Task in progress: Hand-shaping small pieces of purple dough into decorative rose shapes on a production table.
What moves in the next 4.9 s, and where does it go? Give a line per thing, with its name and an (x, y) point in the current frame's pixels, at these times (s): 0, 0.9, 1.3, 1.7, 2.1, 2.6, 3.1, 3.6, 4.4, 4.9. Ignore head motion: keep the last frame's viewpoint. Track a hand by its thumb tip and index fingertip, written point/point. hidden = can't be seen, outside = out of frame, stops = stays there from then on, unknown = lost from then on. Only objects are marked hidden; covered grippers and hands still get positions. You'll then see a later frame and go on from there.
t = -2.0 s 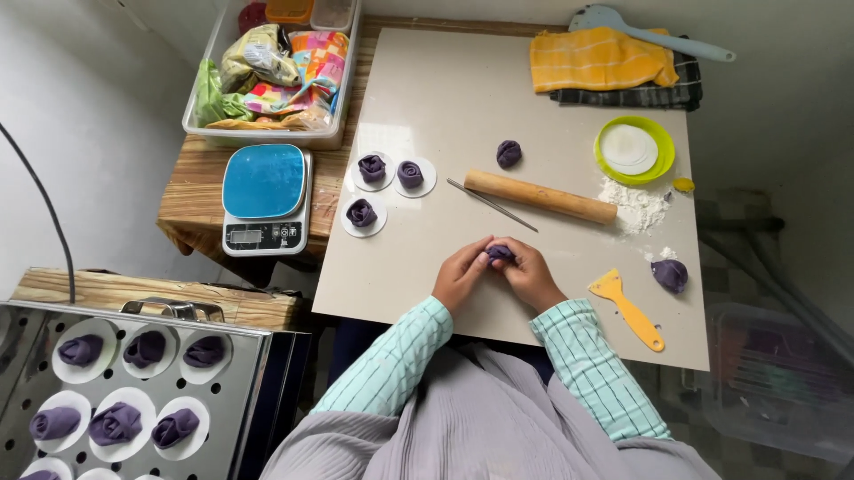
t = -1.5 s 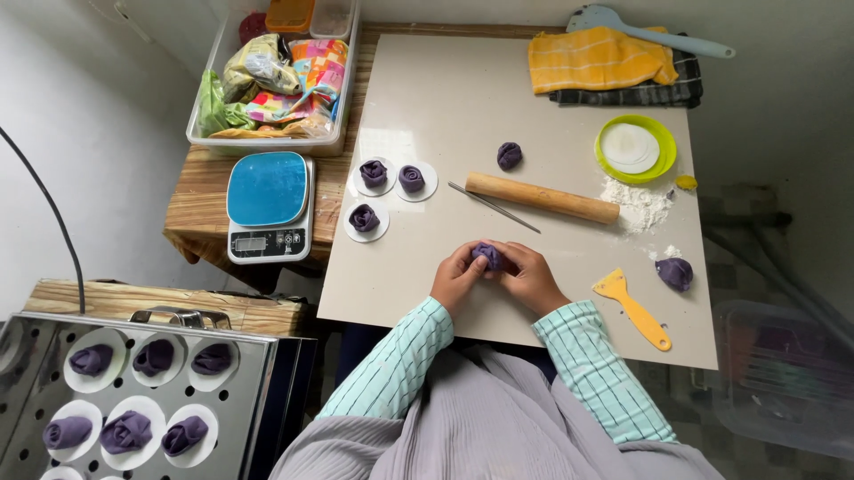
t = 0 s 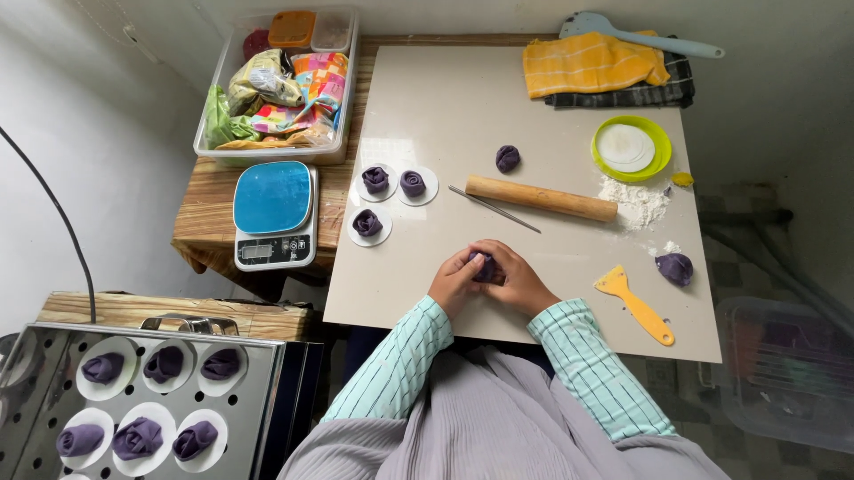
left hand: (482, 255)/(491, 253) (488, 262)/(498, 258) (480, 265)/(494, 265) (488, 262)/(500, 261) (485, 257)/(489, 248) (481, 256)/(490, 250) (486, 263)/(497, 259) (499, 276)/(492, 256) (484, 263)/(494, 269) (484, 259)/(495, 265)
right hand: (469, 289)/(471, 248) (492, 254)/(481, 245) (500, 261)/(480, 244) (492, 278)/(477, 239) (483, 265)/(475, 242) (486, 277)/(480, 236) (483, 281)/(481, 256) (484, 274)/(475, 249) (475, 293)/(477, 252) (479, 274)/(486, 254)

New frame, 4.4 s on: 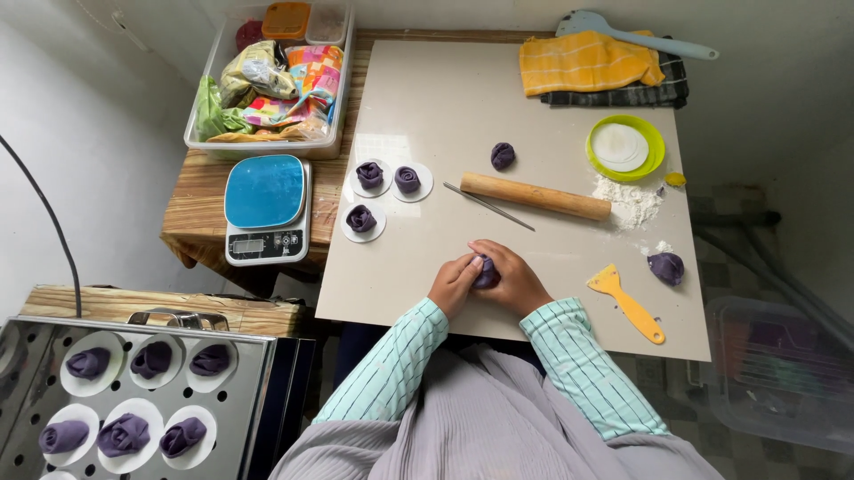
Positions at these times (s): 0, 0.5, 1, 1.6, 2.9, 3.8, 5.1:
purple dough piece: (486, 272) (489, 264) (477, 254) (488, 273) (478, 258) (494, 264) (481, 272)
left hand: (479, 260)/(489, 265) (479, 256)/(489, 262) (485, 260)/(483, 244) (481, 266)/(481, 281) (474, 256)/(483, 244) (477, 257)/(489, 279) (509, 288)/(489, 256)
right hand: (469, 289)/(472, 248) (474, 270)/(480, 250) (473, 278)/(473, 234) (465, 299)/(467, 248) (470, 285)/(467, 238) (480, 260)/(479, 262) (472, 283)/(466, 238)

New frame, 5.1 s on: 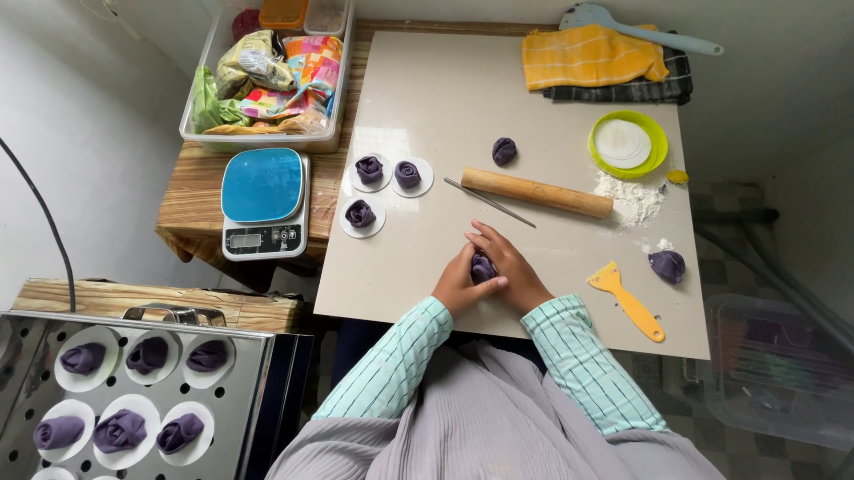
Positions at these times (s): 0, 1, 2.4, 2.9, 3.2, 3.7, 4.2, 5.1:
left hand: (509, 284)/(489, 252) (491, 262)/(485, 268) (484, 268)/(484, 269) (477, 261)/(491, 240) (473, 261)/(485, 261) (500, 285)/(494, 247) (477, 260)/(475, 232) (467, 254)/(493, 253)
right hand: (473, 279)/(467, 234) (476, 288)/(466, 246) (487, 294)/(462, 238) (473, 297)/(463, 247) (466, 283)/(462, 251) (480, 257)/(464, 239) (474, 289)/(460, 234) (471, 270)/(470, 238)

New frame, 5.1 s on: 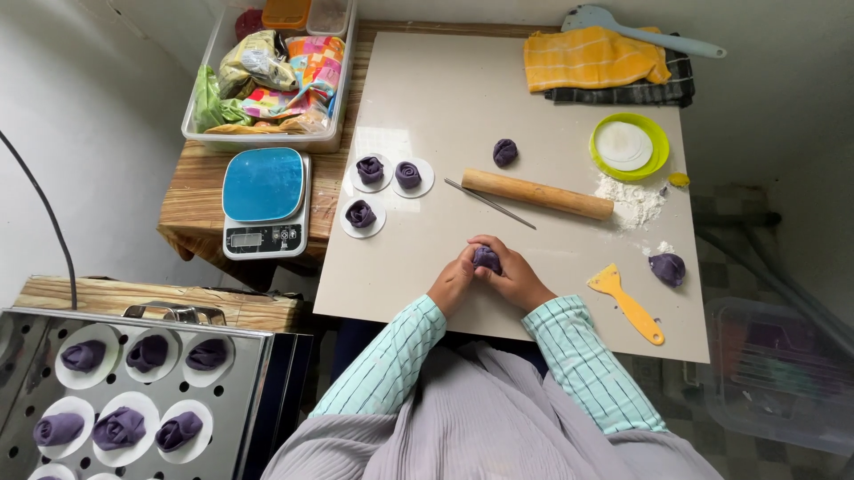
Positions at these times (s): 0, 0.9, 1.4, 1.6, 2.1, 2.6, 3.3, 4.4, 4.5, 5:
purple dough piece: (486, 260) (481, 264) (487, 264) (483, 264) (472, 262) (484, 251) (472, 244) (481, 253) (481, 253) (478, 259)
left hand: (467, 253)/(493, 252) (473, 256)/(482, 259) (495, 276)/(489, 266) (490, 267)/(488, 258) (471, 253)/(478, 245) (466, 247)/(486, 246) (470, 247)/(481, 238) (482, 253)/(496, 252) (475, 245)/(486, 255) (465, 245)/(480, 253)
right hand: (471, 269)/(470, 238) (473, 284)/(461, 243) (475, 273)/(468, 254) (474, 277)/(462, 246) (464, 287)/(463, 243) (476, 263)/(473, 240) (486, 238)/(468, 227) (473, 261)/(470, 237) (469, 263)/(466, 235) (464, 276)/(461, 243)

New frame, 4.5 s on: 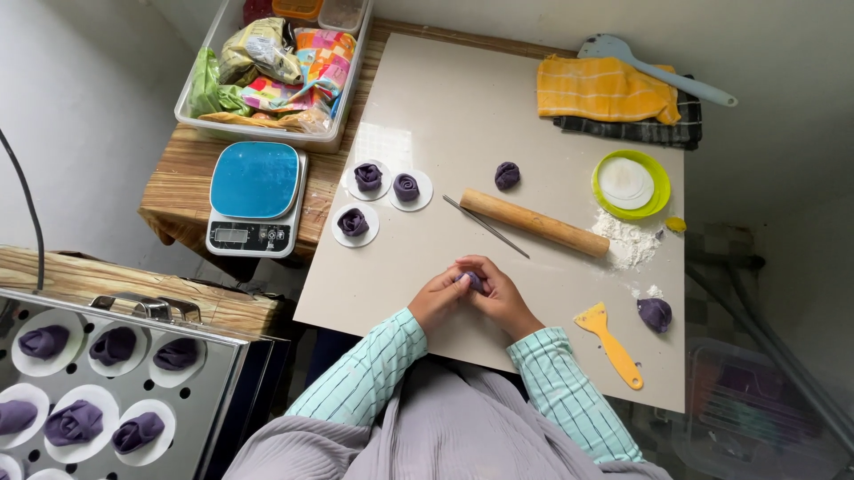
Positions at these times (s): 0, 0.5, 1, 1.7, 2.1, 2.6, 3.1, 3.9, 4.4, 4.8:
purple dough piece: (472, 280) (468, 284) (475, 276) (468, 272) (451, 272) (467, 275) (465, 277) (479, 280) stops
left hand: (467, 271)/(476, 282) (456, 266)/(471, 276) (465, 274)/(480, 262) (462, 276)/(473, 257) (455, 271)/(463, 258) (445, 260)/(471, 272) (453, 256)/(475, 267) (464, 263)/(486, 274) (464, 273)/(476, 261) (463, 273)/(475, 272)
right hand: (459, 289)/(459, 260) (453, 303)/(454, 268) (468, 272)/(459, 266) (465, 301)/(462, 243) (446, 315)/(448, 253) (466, 278)/(457, 262) (453, 300)/(458, 246) (473, 278)/(470, 271) (489, 261)/(466, 241) (455, 293)/(453, 255)

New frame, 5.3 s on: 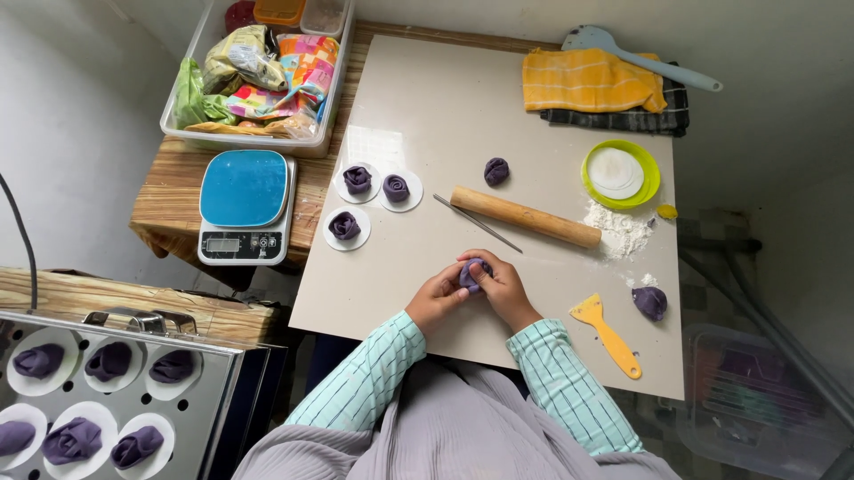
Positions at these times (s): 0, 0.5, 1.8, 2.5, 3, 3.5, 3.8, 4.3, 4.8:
purple dough piece: (474, 275) (466, 277) (470, 276) (464, 268) (467, 268) (451, 267) (460, 279) (469, 275) (462, 270)
left hand: (469, 290)/(475, 259) (467, 292)/(467, 265) (467, 282)/(476, 266) (454, 264)/(467, 261) (462, 267)/(472, 262) (441, 253)/(458, 245) (452, 261)/(465, 269) (455, 267)/(472, 271) (456, 267)/(468, 255)
right hand: (469, 264)/(460, 256) (486, 290)/(449, 247) (458, 275)/(454, 264) (460, 285)/(455, 254) (466, 266)/(457, 260) (449, 286)/(452, 248) (444, 306)/(447, 258) (462, 278)/(457, 264) (467, 274)/(467, 234)

